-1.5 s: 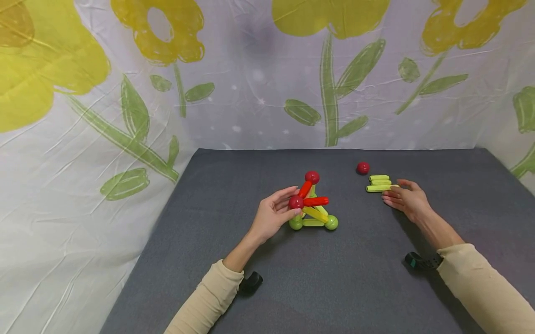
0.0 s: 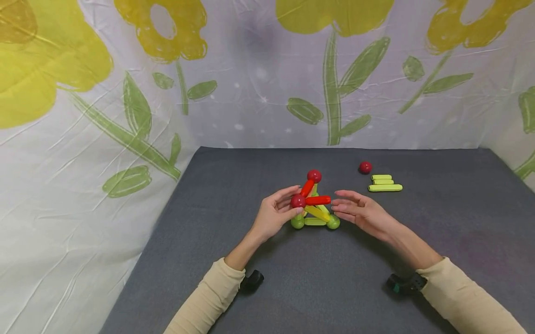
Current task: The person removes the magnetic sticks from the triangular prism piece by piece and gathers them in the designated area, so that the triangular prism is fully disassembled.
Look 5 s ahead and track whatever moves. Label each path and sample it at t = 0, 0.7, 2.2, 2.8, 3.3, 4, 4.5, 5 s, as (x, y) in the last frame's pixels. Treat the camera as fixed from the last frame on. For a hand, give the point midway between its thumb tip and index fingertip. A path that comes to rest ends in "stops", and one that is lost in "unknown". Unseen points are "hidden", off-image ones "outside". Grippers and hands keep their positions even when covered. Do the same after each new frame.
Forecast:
short red magnetic stick: (318, 200) (318, 200) (329, 195) (342, 195) (357, 197) (383, 195) (386, 195) (389, 194)
right hand: (330, 199) (310, 200) (324, 194) (335, 192) (350, 192) (377, 191) (380, 191) (382, 189)

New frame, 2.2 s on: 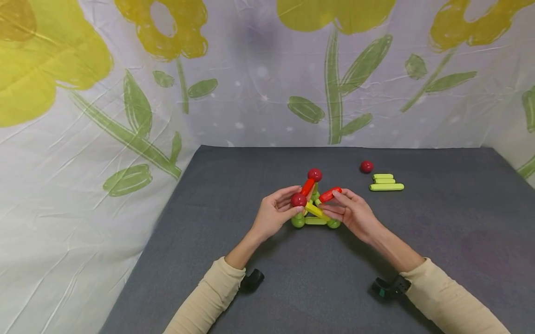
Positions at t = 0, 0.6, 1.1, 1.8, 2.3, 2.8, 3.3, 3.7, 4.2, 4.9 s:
short red magnetic stick: (330, 195) (343, 194) (358, 196) (384, 195) (388, 194) (390, 194) (385, 193) (379, 191) (383, 191) (389, 191)
right hand: (325, 193) (336, 191) (351, 191) (378, 191) (381, 190) (384, 189) (385, 191) (368, 186) (373, 186) (385, 186)

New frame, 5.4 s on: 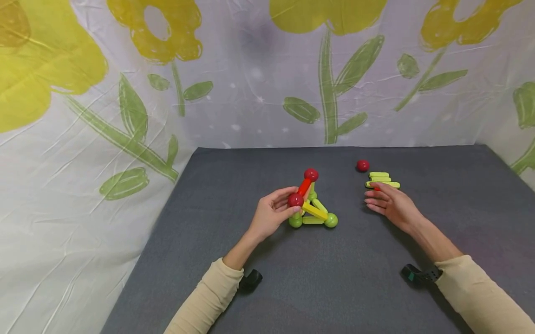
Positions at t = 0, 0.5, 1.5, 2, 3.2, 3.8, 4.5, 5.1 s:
red magnetic ball: (311, 174) (311, 174) (311, 174) (311, 174) (313, 175) (313, 175) (321, 164) (338, 161)
right hand: (364, 183) (341, 179) (308, 173) (305, 174) (304, 177) (304, 180) (311, 166) (331, 162)

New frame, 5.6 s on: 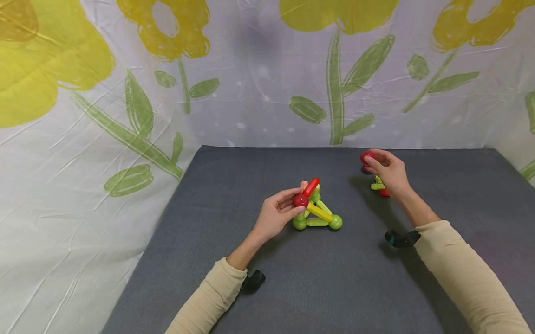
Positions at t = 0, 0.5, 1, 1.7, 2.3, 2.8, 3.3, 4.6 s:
red magnetic ball: (368, 158) (387, 156) (390, 162) (382, 166) stops
right hand: (359, 155) (377, 152) (383, 157) (373, 163) (376, 160) (387, 156) (388, 152) (336, 166)

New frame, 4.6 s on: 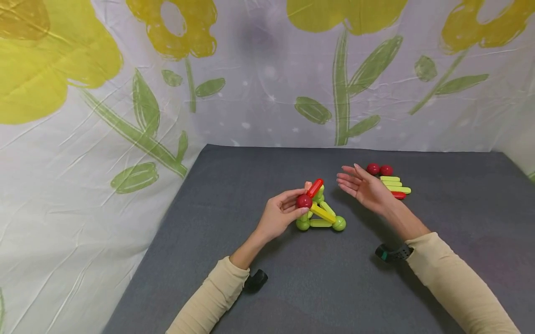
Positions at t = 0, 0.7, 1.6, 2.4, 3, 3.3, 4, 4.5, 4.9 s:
short light green magnetic stick: (321, 189) (321, 189) (321, 190) (323, 186) (323, 184) (328, 179) (354, 181) (375, 187) (389, 190)
right hand: (341, 167) (323, 175) (309, 190) (310, 188) (312, 186) (317, 180) (345, 176) (371, 181) (386, 185)

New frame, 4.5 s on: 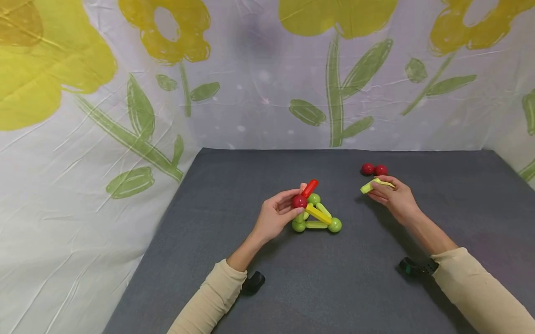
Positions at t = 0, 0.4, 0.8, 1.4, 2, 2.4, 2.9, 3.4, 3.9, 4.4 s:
short light green magnetic stick: (369, 186) (382, 190) (388, 195) (391, 198) stops
right hand: (365, 181) (380, 185) (383, 190) (387, 196) (391, 194) (389, 192) (359, 189) (330, 190) (311, 188) (303, 188)

